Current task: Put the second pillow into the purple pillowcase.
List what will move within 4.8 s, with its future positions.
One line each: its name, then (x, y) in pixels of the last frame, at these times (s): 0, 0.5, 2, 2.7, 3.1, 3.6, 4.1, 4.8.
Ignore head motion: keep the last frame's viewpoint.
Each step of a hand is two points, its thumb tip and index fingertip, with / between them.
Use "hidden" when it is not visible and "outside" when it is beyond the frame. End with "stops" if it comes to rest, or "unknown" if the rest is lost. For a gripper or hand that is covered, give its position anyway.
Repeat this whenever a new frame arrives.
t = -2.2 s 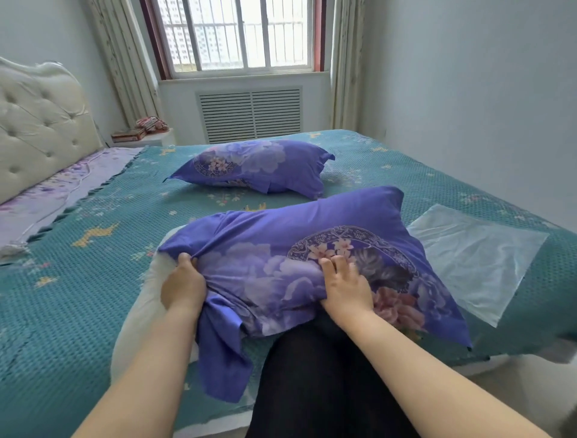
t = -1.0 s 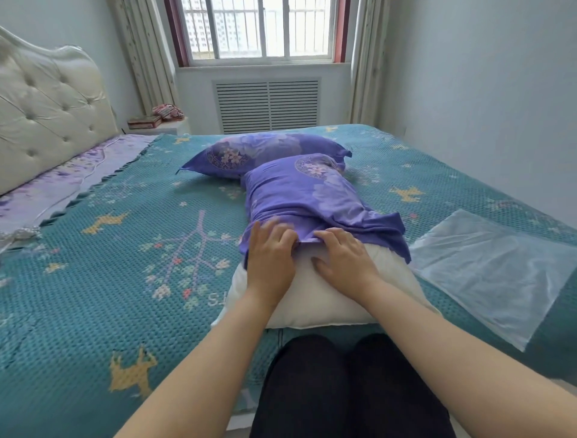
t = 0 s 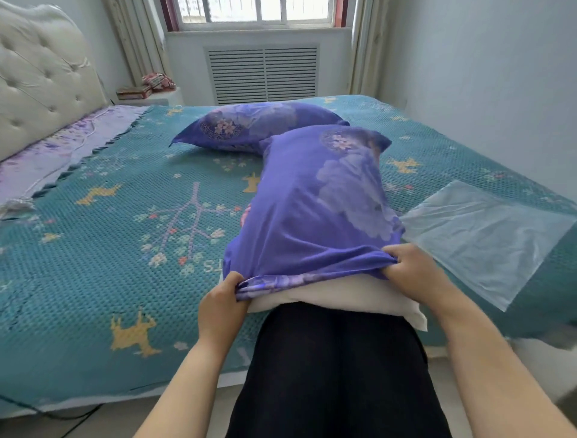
purple floral pillowcase: (320, 208) (321, 229) (320, 236) (306, 164) (303, 169) (311, 155) (314, 163) (312, 172)
white pillow: (343, 296) hidden hidden (353, 219) (331, 235) (329, 227) (330, 247) (328, 264)
left hand: (245, 294)/(239, 289) (212, 290)/(198, 285) (291, 278)/(249, 254) (298, 274)/(303, 284) (273, 247)/(254, 230) (252, 265)/(246, 244) (295, 201)/(286, 180) (315, 217)/(299, 223)
right hand: (375, 265)/(382, 273) (419, 315)/(388, 278) (361, 258)/(396, 274) (277, 248)/(277, 233) (387, 227)/(413, 230) (392, 226)/(382, 233) (303, 241)/(309, 220) (334, 219)/(351, 210)

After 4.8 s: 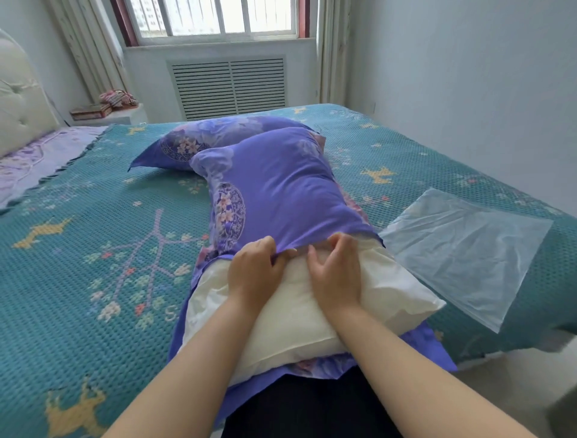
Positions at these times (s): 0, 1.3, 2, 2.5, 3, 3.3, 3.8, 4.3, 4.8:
purple floral pillowcase: (279, 199) (279, 200) (271, 200) (270, 204) (285, 295) (287, 292) (271, 283) (265, 280) (279, 245)
white pillow: (307, 303) (305, 298) (312, 288) (335, 277) (303, 239) (304, 235) (302, 233) (299, 228) (343, 263)
left hand: (288, 249)/(269, 258) (242, 257)/(232, 249) (215, 307)/(200, 320) (226, 263)/(244, 282) (251, 287)/(246, 261) (249, 277)/(237, 257) (304, 293)/(294, 282) (319, 282)/(304, 269) (256, 255)/(265, 249)
right hand: (308, 249)/(327, 237) (357, 253)/(354, 246) (255, 320)/(249, 295) (268, 294)/(286, 289) (283, 206)/(291, 203) (282, 196)/(293, 202) (277, 201)/(287, 202) (261, 207)/(266, 200) (278, 262)/(275, 249)

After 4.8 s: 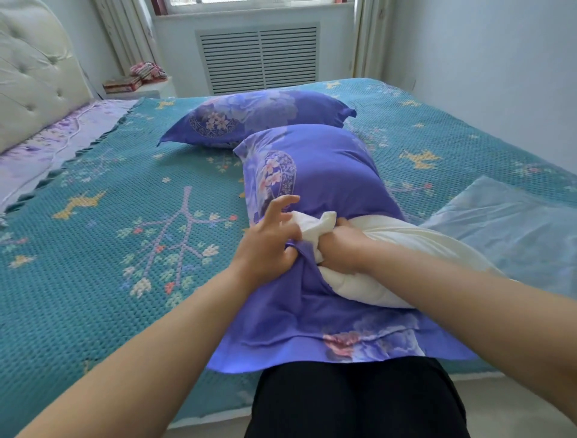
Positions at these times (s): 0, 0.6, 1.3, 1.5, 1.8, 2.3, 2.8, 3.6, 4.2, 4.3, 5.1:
purple floral pillowcase: (316, 235) (320, 236) (312, 205) (316, 194) (315, 291) (327, 270) (327, 268) (335, 267) (340, 269) (339, 270) (334, 272)
white pillow: (383, 257) (392, 270) (387, 280) (377, 246) (348, 210) (359, 201) (352, 186) (344, 228) hidden hidden hidden
left hand: (290, 244)/(301, 238) (302, 242)/(298, 244) (315, 273)/(350, 221) (384, 302)/(383, 223) (327, 215)/(317, 179) (342, 246)/(349, 233) (327, 241)/(328, 225) (310, 245)/(300, 240) (296, 226)/(289, 224) (286, 225)/(285, 226) (298, 240)/(260, 232)
right hand: (311, 252)/(308, 237) (319, 264)/(315, 264) (424, 243)/(429, 264) (471, 211)/(415, 227) (355, 238)/(341, 250) (379, 249)/(387, 226) (355, 205)/(353, 172) (395, 237)/(401, 239) (392, 236)/(406, 219) (397, 236)/(397, 226) (378, 238)/(385, 241)

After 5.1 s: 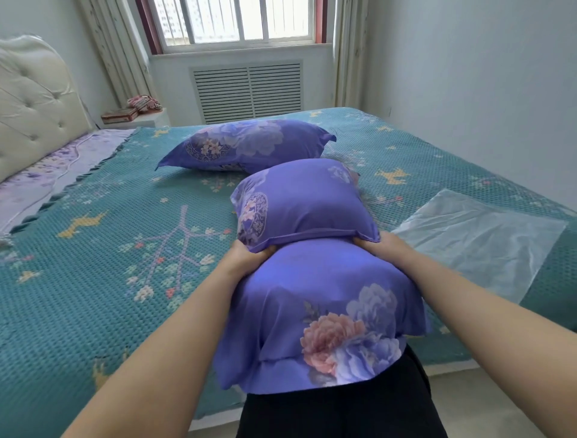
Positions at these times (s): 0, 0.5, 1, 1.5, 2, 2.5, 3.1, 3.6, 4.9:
purple floral pillowcase: (316, 269) (306, 256) (314, 258) (310, 259) (303, 253) (301, 251) (313, 260) (318, 267) (337, 257)
left hand: (284, 241)/(252, 239) (325, 248)/(322, 240) (367, 284)/(355, 255) (367, 294)/(365, 281) (345, 280)/(334, 302) (322, 253)/(321, 285) (347, 270)/(337, 275) (227, 298)/(221, 284) (300, 287)/(289, 296)
right hand: (351, 238)/(358, 242) (385, 226)/(365, 245) (422, 297)/(438, 302) (394, 317)/(408, 334) (365, 291)/(368, 282) (358, 315)/(352, 283) (408, 316)/(434, 337) (320, 319)/(315, 296) (301, 284)/(317, 300)

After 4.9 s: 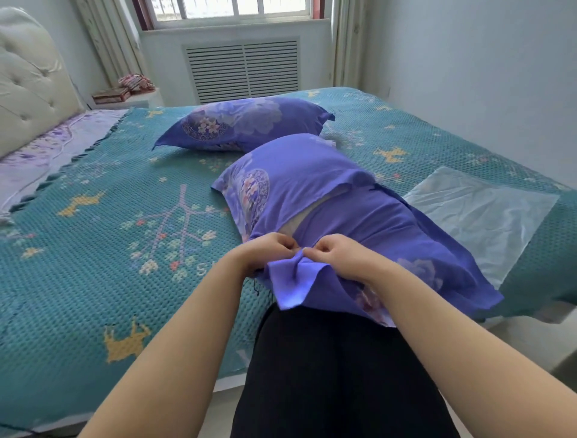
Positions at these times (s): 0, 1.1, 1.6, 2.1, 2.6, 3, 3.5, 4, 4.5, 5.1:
purple floral pillowcase: (338, 226) (319, 228) (304, 232) (304, 238) (302, 245) (300, 247) (302, 244) (299, 244) (306, 244) (306, 244)
left hand: (302, 255)/(291, 264) (242, 291)/(247, 288) (195, 274)/(205, 257) (267, 234)/(258, 212) (238, 209)/(242, 208) (265, 184)/(267, 190) (225, 199)/(224, 200) (237, 191)/(234, 180) (221, 242)/(223, 242) (267, 226)/(239, 219)
right hand: (303, 251)/(319, 266) (289, 171)/(298, 163) (271, 269)/(271, 228) (332, 200)/(321, 191) (336, 192)/(331, 187) (300, 171)/(304, 178) (364, 198)/(365, 209) (351, 180)/(350, 167) (386, 213)/(381, 212) (340, 203)/(345, 220)

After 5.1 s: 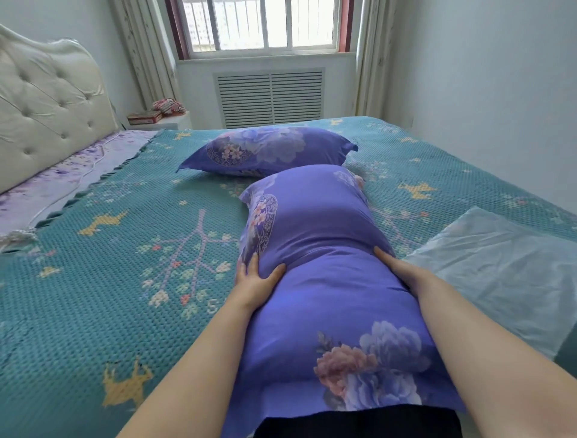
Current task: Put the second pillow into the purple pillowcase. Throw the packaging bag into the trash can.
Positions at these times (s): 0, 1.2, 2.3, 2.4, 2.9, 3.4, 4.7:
purple floral pillowcase: (323, 280) (288, 235) (267, 213) stops
translucent plastic packaging bag: (500, 266) (500, 266) (527, 275) (520, 288) (509, 312) outside outside
left hand: (285, 266)/(256, 254) (286, 267)/(274, 241) (394, 277)/(394, 282) (395, 276)/(394, 289) (421, 263)/(417, 272) (454, 243)/(465, 259) (521, 321)/(522, 314)
right hand: (365, 247)/(368, 263) (324, 253)/(360, 229) (473, 295)/(465, 293) (452, 320)/(452, 309) (557, 323)/(550, 332) outside outside

